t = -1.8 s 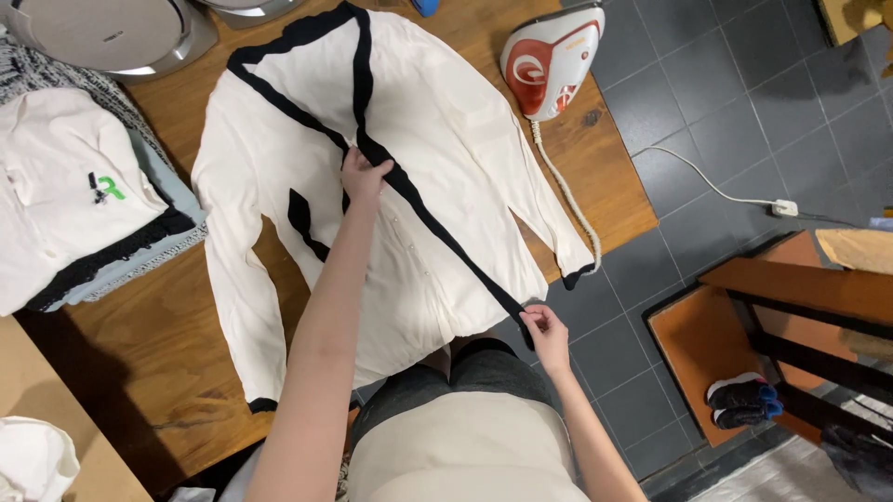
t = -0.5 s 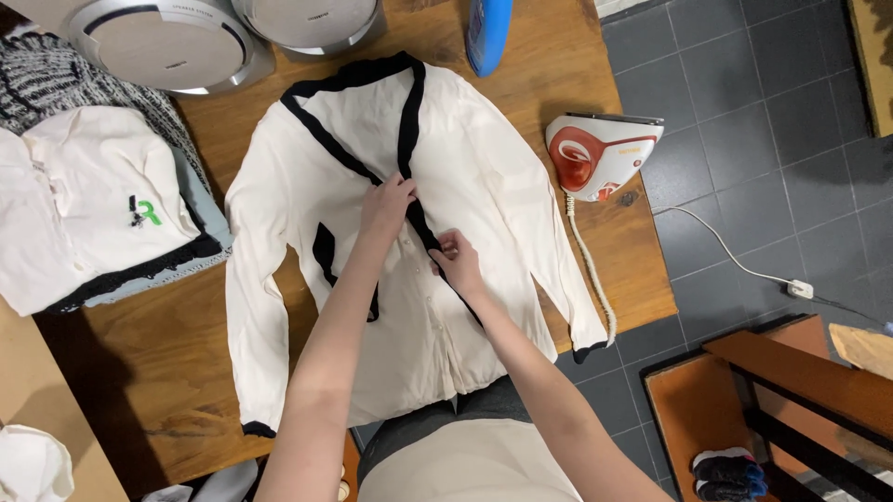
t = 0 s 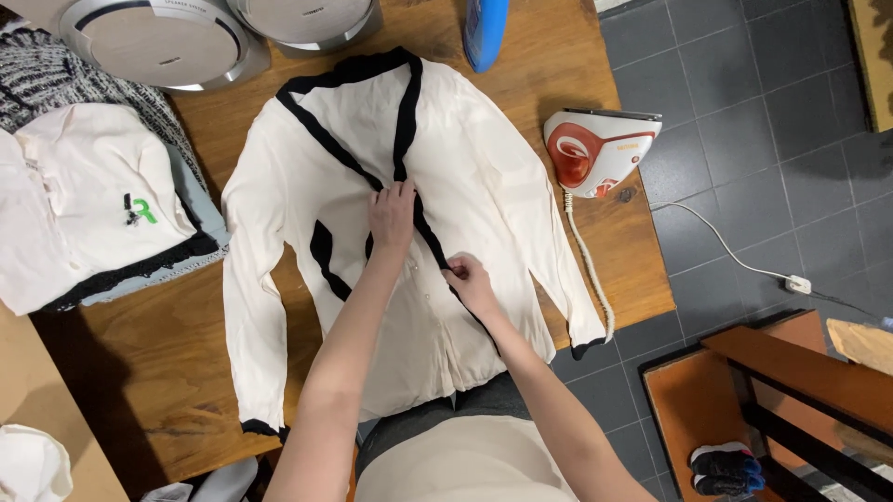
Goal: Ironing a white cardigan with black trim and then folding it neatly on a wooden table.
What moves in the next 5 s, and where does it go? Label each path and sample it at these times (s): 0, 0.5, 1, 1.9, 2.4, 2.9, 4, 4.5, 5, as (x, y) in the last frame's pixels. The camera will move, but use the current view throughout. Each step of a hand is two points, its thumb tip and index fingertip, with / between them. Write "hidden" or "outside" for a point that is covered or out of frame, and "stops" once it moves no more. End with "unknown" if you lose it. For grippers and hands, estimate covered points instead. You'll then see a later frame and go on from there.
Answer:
white and red steam iron: (597, 149) (597, 149) (597, 149) (535, 194) (497, 205) (487, 201) (470, 232) (466, 231) (462, 237)
left hand: (414, 193)/(408, 192) (434, 229)/(413, 195) (446, 245)/(414, 194) (447, 246)/(414, 196) (449, 246)/(410, 188) (448, 247)/(403, 185) (466, 288)/(459, 264) (470, 303)/(467, 274) (467, 318)/(473, 293)
right hand: (442, 269)/(446, 266) (464, 291)/(463, 290) (506, 285)/(518, 285) (527, 208)/(555, 183) (470, 241)/(491, 213) (462, 234)/(480, 209) (442, 237)/(469, 220) (434, 238)/(465, 219) (426, 246)/(460, 224)

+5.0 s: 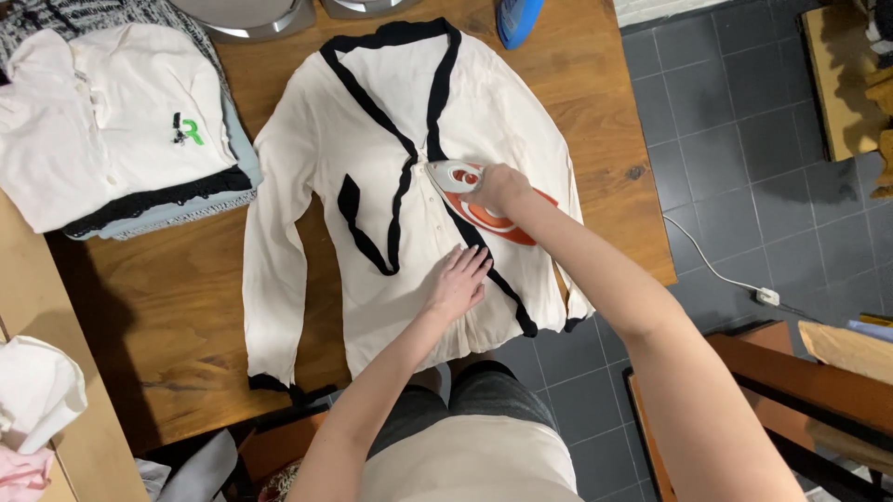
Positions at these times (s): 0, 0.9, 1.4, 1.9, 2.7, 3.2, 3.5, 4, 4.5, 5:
white cardigan with black trim: (427, 209) (427, 209) (427, 209) (427, 209) (427, 209) (433, 215) (435, 217) (438, 216) (427, 220) (418, 226)
white and red steam iron: (488, 201) (489, 236) (485, 206) (497, 215) (638, 146) (653, 139) (651, 182) (642, 188) stops
left hand: (484, 286)/(491, 262) (492, 318)/(502, 299) (494, 322)/(505, 304) (499, 322)/(507, 303) (484, 247)/(468, 238) (474, 231)/(465, 225) (448, 228)/(447, 227) (439, 229)/(428, 224) (392, 268)/(382, 271) (377, 285)/(385, 276)
right hand: (456, 204)/(486, 190) (466, 236)/(496, 222) (461, 205)/(492, 195) (470, 217)/(489, 198) (643, 146)/(660, 164) (663, 143)/(671, 155) (643, 190)/(656, 195) (630, 209)/(649, 210) (506, 322)/(515, 310) (465, 281)/(467, 270)

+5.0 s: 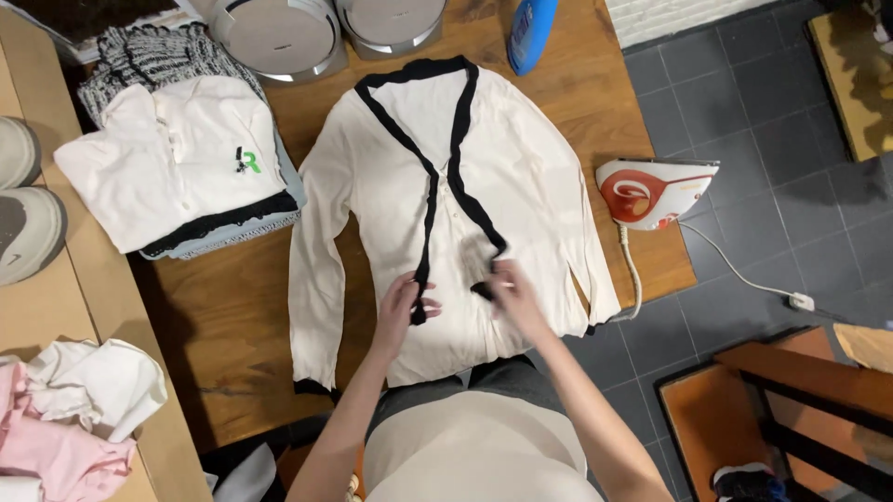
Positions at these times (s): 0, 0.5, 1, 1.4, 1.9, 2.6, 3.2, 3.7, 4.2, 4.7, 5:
white cardigan with black trim: (449, 230) (452, 228) (461, 217) (459, 214) stops
left hand: (415, 284)/(421, 276) (442, 261)/(446, 258) (464, 207)/(461, 215) (437, 181)/(449, 188) (460, 164)/(447, 177) (444, 167)/(439, 178) (437, 166)/(442, 169) (433, 172)/(445, 179) (447, 171)/(450, 184) (423, 162)/(420, 166) (409, 157)/(407, 166)
right hand: (493, 279)/(495, 270) (464, 256)/(460, 255) (487, 240)/(480, 234) (482, 247)/(477, 247) (458, 168)/(452, 177) (452, 183)/(454, 183) (443, 176)/(449, 172) (503, 110)/(501, 106) (497, 186)/(501, 159) (496, 152)/(490, 147) (517, 139)/(522, 139)

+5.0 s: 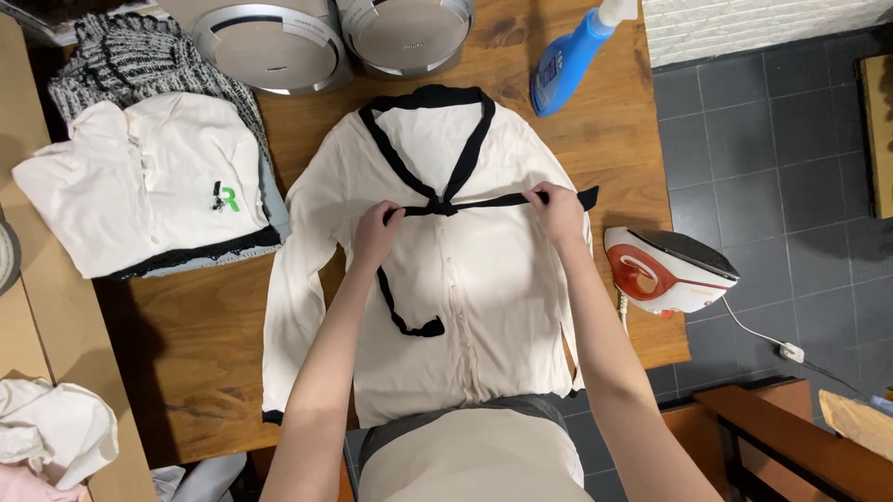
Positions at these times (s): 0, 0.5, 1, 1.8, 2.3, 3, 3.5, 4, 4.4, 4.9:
left hand: (403, 206)/(401, 211) (457, 234)/(449, 215) (427, 203)/(432, 209) (414, 219)/(424, 222) (415, 218)/(421, 218) (416, 230)/(413, 219) (403, 218)/(412, 214) (415, 210)/(423, 199) (427, 221)/(425, 213) (425, 210)/(422, 201)
right hand: (523, 195)/(529, 195) (487, 257)/(474, 229) (508, 244)/(490, 236) (429, 224)/(426, 220) (425, 229)/(429, 219) (423, 227)/(422, 217) (429, 228)/(420, 221) (430, 223)/(424, 211) (431, 219)/(425, 206) (434, 221)/(436, 212)

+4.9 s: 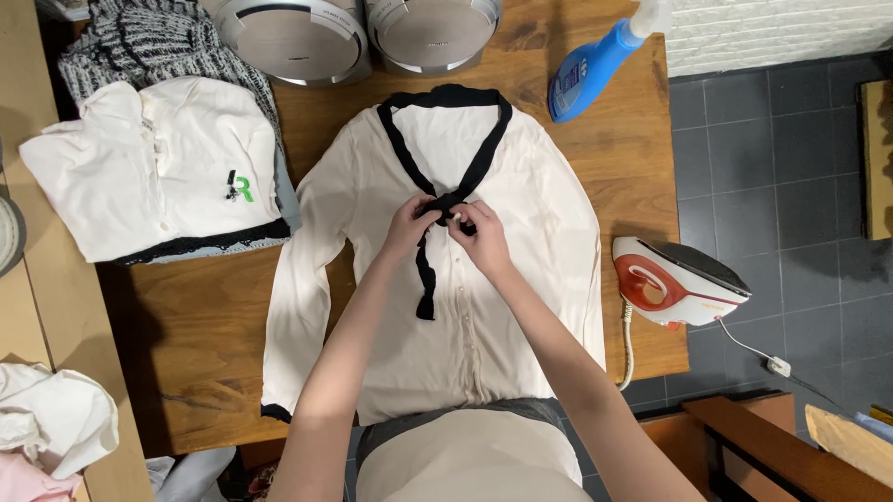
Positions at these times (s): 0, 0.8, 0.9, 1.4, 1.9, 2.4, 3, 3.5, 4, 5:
left hand: (440, 211)/(437, 202) (445, 208)/(442, 200) (444, 210)/(442, 200) (442, 206)/(444, 196) (440, 207)/(442, 195) (438, 208)/(434, 214) (447, 206)/(429, 219) (419, 198)/(411, 215) (416, 193)/(407, 210) (400, 234)/(377, 204)
right hand: (450, 223)/(452, 214) (452, 222)/(459, 215) (458, 217)/(461, 218) (464, 209)/(464, 205) (470, 205)/(477, 201) (470, 214)/(468, 201) (478, 200)/(481, 212) (499, 200)/(501, 215) (504, 196)/(504, 210) (500, 224)/(518, 193)

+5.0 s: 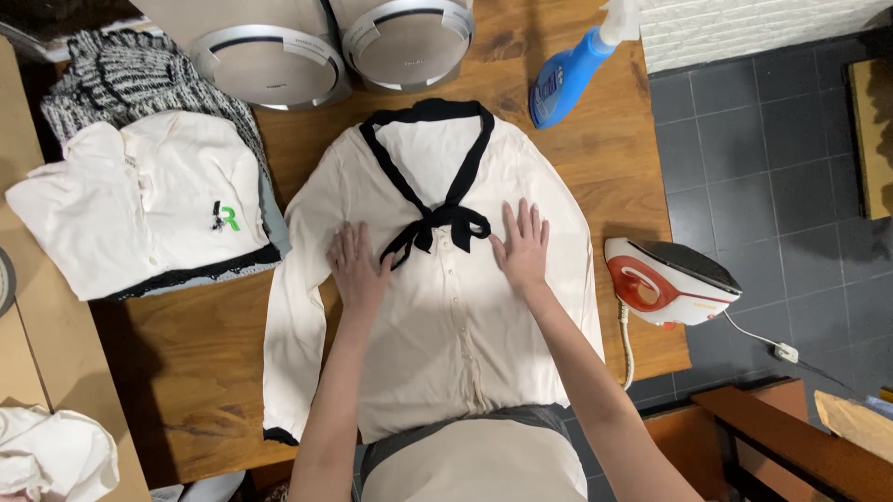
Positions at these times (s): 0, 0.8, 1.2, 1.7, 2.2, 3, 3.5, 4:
white cardigan with black trim: (449, 279) (451, 338) (450, 346) (459, 394) (607, 501) (642, 422) (598, 391) (460, 327)
left hand: (390, 253)/(366, 225) (368, 330)/(357, 326) (358, 269)/(348, 259) (394, 237)/(392, 232) (505, 162)/(513, 156) (648, 31)/(651, 43) outside (308, 216)/(324, 212)
right hand: (490, 236)/(505, 205) (536, 316)/(544, 308) (520, 279)/(538, 264) (605, 339)/(610, 330) outside outside outside (381, 478)/(359, 458)

